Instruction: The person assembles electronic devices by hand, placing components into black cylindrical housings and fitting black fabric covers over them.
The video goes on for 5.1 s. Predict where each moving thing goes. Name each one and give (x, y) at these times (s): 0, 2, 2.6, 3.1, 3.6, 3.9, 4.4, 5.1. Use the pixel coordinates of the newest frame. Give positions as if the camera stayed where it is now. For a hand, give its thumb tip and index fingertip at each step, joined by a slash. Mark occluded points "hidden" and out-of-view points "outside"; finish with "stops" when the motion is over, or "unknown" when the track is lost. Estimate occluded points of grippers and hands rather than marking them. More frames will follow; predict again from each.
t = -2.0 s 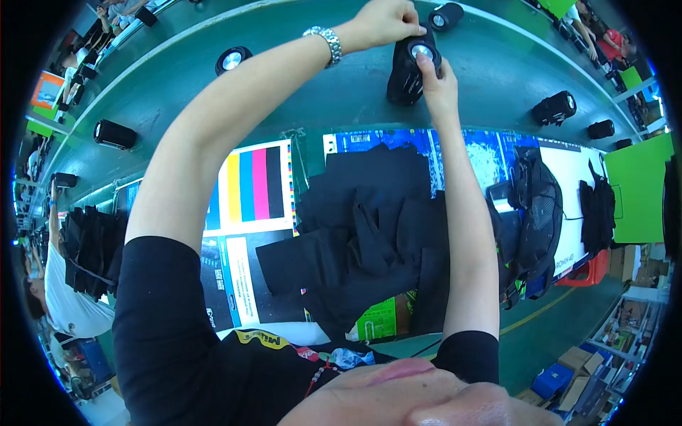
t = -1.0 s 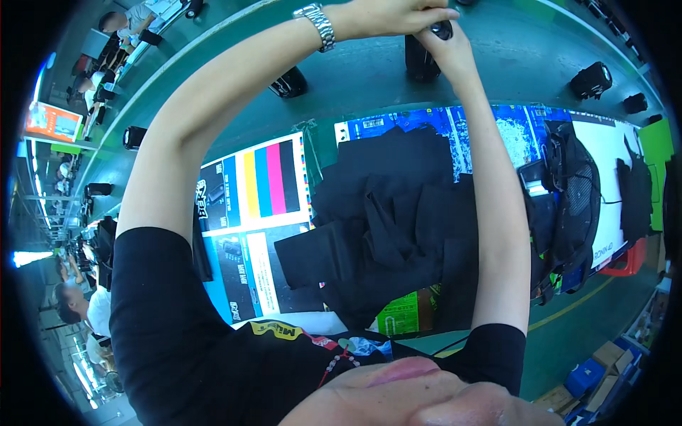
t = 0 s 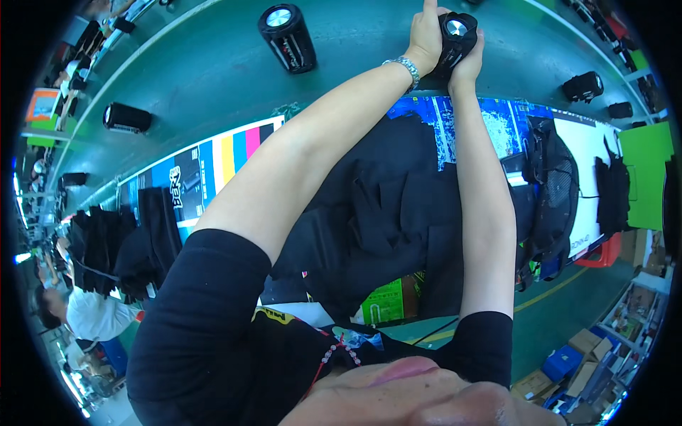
black cylindrical speaker: (452, 45) (495, 61) stops
black cylindrical speaker: (288, 39) (288, 39) (288, 39) (288, 39) (288, 39) (288, 39) (288, 39) (405, 48)
black fabric cover: hidden (178, 202) (221, 192) (314, 145) (429, 69) (427, 15) (411, 27) (422, 49)
black fabric cover: hidden hidden hidden hidden hidden hidden (439, 68) (447, 81)
left hand: outside/(462, 21) (161, 200)/(159, 195) (175, 181)/(188, 168) (260, 91)/(293, 79) (405, 55)/(409, 55) outside (379, 5)/(382, 7) (415, 12)/(419, 29)
right hand: (484, 33)/(457, 22) (450, 85)/(426, 75) (228, 156)/(213, 153) (356, 90)/(299, 86) (463, 53)/(461, 46) (445, 8)/(451, 5) (428, 15)/(424, 23) (431, 36)/(434, 45)

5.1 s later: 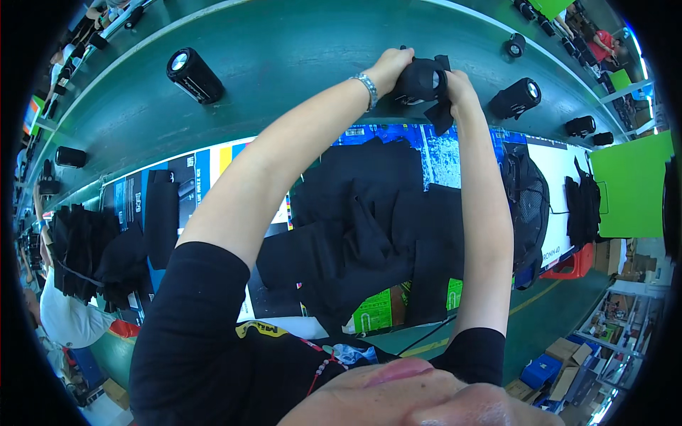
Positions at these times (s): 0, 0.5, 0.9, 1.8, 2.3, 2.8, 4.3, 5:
black cylindrical speaker: (418, 82) (432, 80) (419, 71) (415, 63) (398, 60) (452, 73) stops
black fabric cover: (420, 80) (415, 86) (412, 85) (424, 59) (395, 59) (434, 47) hidden hidden
black fabric cover: (440, 111) (431, 116) (425, 119) (420, 113) (416, 108) (465, 102) (392, 102) (355, 106)
left hand: (419, 46)/(420, 62) (415, 57)/(406, 52) (399, 25)/(424, 48) (326, 31)/(348, 41) (409, 28)/(403, 34) (424, 17)/(421, 13) (390, 88)/(387, 74) (330, 86)/(327, 84)
right hand: (431, 70)/(431, 77) (438, 83)/(439, 84) (425, 74)/(422, 80) (415, 72)/(442, 45) (404, 52)/(414, 38) (444, 76)/(446, 69) (441, 57)/(391, 52) (357, 96)/(352, 87)

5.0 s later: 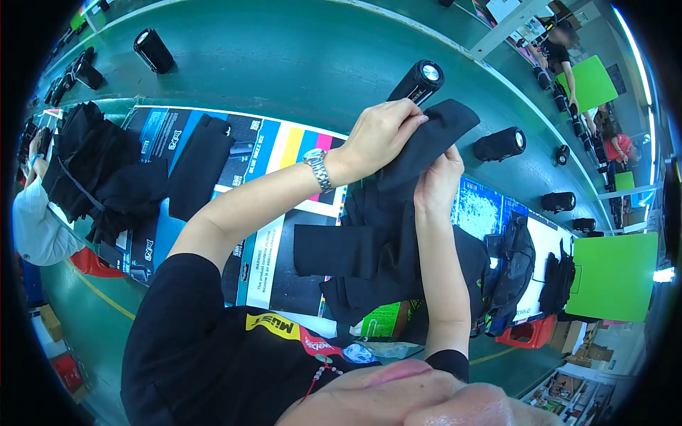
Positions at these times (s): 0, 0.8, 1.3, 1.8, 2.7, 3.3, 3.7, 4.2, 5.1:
black cylindrical speaker: (418, 85) (418, 85) (418, 85) (418, 85) (472, 119) (421, 89) (424, 99) (427, 103) (431, 102)
black fabric cover: (428, 141) (445, 83) (440, 84) (463, 100) (447, 118) (400, 76) (409, 83) (421, 88) (442, 81)
left hand: (419, 117)/(416, 114) (430, 68)/(421, 67) (432, 66)/(432, 72) (452, 60)/(438, 73) (442, 95)/(433, 92) (366, 49)/(406, 51) (406, 58)/(409, 55) (440, 71)/(427, 68) (441, 50)/(453, 68)
right hand: (431, 133)/(429, 124) (468, 82)/(470, 80) (459, 84)/(455, 89) (471, 100)/(467, 104) (463, 126)/(458, 125) (445, 102)/(427, 100) (402, 103)/(437, 86) (425, 94)/(436, 95) (486, 83)/(464, 79)

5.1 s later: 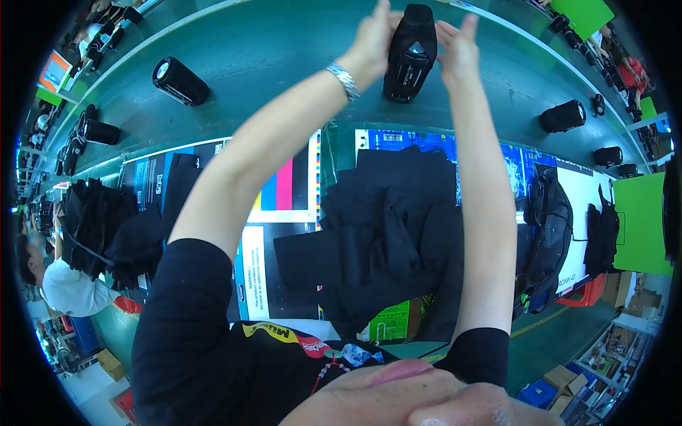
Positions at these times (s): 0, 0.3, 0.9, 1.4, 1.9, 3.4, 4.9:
black cylindrical speaker: (409, 62) (427, 75) (497, 99) stops
black cylindrical speaker: (181, 81) (181, 81) (181, 81) (181, 81) (181, 81) (181, 81) (322, 58)
black fabric cover: (413, 34) (426, 86) hidden hidden hidden hidden hidden
black fabric cover: (180, 192) (180, 192) (180, 192) (210, 191) (220, 190) (228, 131) (321, 56)
left hand: outside/(422, 16) (392, 39)/(418, 45) (256, 102)/(243, 84) (211, 160)/(214, 153) (202, 157)/(216, 153) (217, 101)/(227, 99) (315, 28)/(321, 38)
right hand: (469, 22)/(444, 25) (449, 49)/(430, 41) (527, 108)/(504, 98) (240, 158)/(256, 145) (239, 162)/(237, 153) (270, 75)/(268, 70) (340, 49)/(344, 58)

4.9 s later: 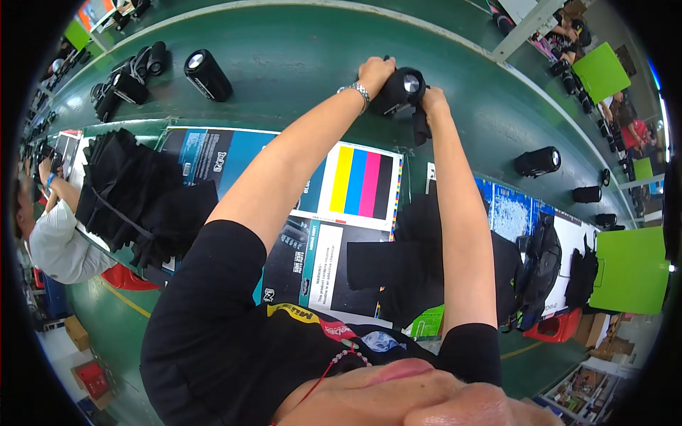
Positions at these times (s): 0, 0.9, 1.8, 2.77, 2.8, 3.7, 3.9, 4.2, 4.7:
black cylindrical speaker: (399, 92) (416, 96) (343, 104) (395, 100) (395, 103) (410, 117) (409, 116) (420, 122) (423, 121)
black fabric cover: (399, 89) (405, 105) (354, 107) (389, 89) (389, 89) (414, 114) (420, 102) (435, 123) (443, 105)
black fabric cover: (421, 126) (433, 148) (355, 190) hidden hidden hidden hidden hidden hidden
left hand: (393, 61)/(392, 70) (409, 67)/(404, 66) (290, 74)/(349, 59) (323, 85)/(340, 82) (333, 80)/(348, 75) (419, 87)/(408, 95) (426, 88)/(413, 89) (443, 99)/(435, 90) (450, 103)/(440, 92)
right hand: (416, 90)/(414, 97) (428, 106)/(427, 101) (369, 115)/(374, 113) (390, 116)/(415, 76) (390, 117)/(408, 77) (403, 121)/(429, 111) (405, 115)/(429, 112) (412, 119)/(426, 116) (419, 115)/(439, 115)

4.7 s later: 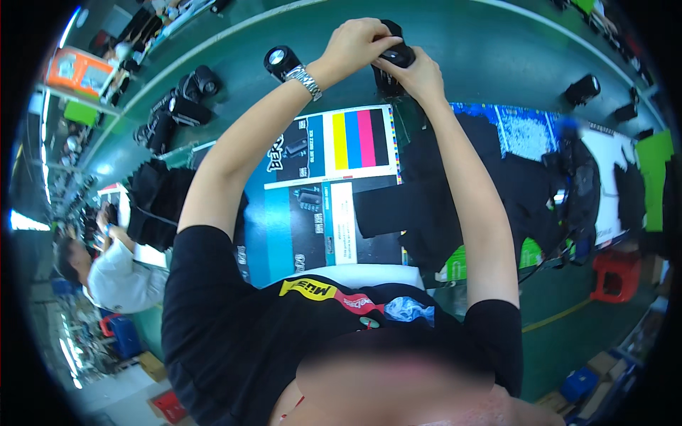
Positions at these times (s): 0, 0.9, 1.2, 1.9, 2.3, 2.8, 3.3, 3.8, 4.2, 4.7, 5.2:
black cylindrical speaker: (391, 68) (412, 66) (424, 67) (439, 72) (436, 69) (463, 76) stops
black fabric cover: (392, 45) (411, 53) (421, 45) (439, 79) (436, 78) hidden hidden hidden hidden hidden hidden
black fabric cover: hidden hidden (489, 96) hidden hidden (484, 82) (341, 107) (353, 112) (341, 119) (362, 124) (417, 44)
left hand: (397, 40)/(386, 35) (427, 41)/(415, 40) (386, 7)/(398, 17) (412, 24)/(444, 46) (417, 30)/(446, 51) (404, 54)/(411, 52) (325, 98)/(319, 92) (336, 103)/(341, 100) (315, 98)/(329, 98) (342, 106)/(361, 97) (384, 33)/(384, 29)
right hand: (378, 63)/(405, 57) (402, 77)/(427, 58) (461, 70)/(464, 64) (466, 49)/(452, 56) (460, 51)/(448, 55) (518, 39)/(480, 21) (368, 83)/(353, 85) (365, 101)/(356, 96) (358, 112)/(353, 111) (383, 114)/(379, 110) (439, 32)/(444, 32)

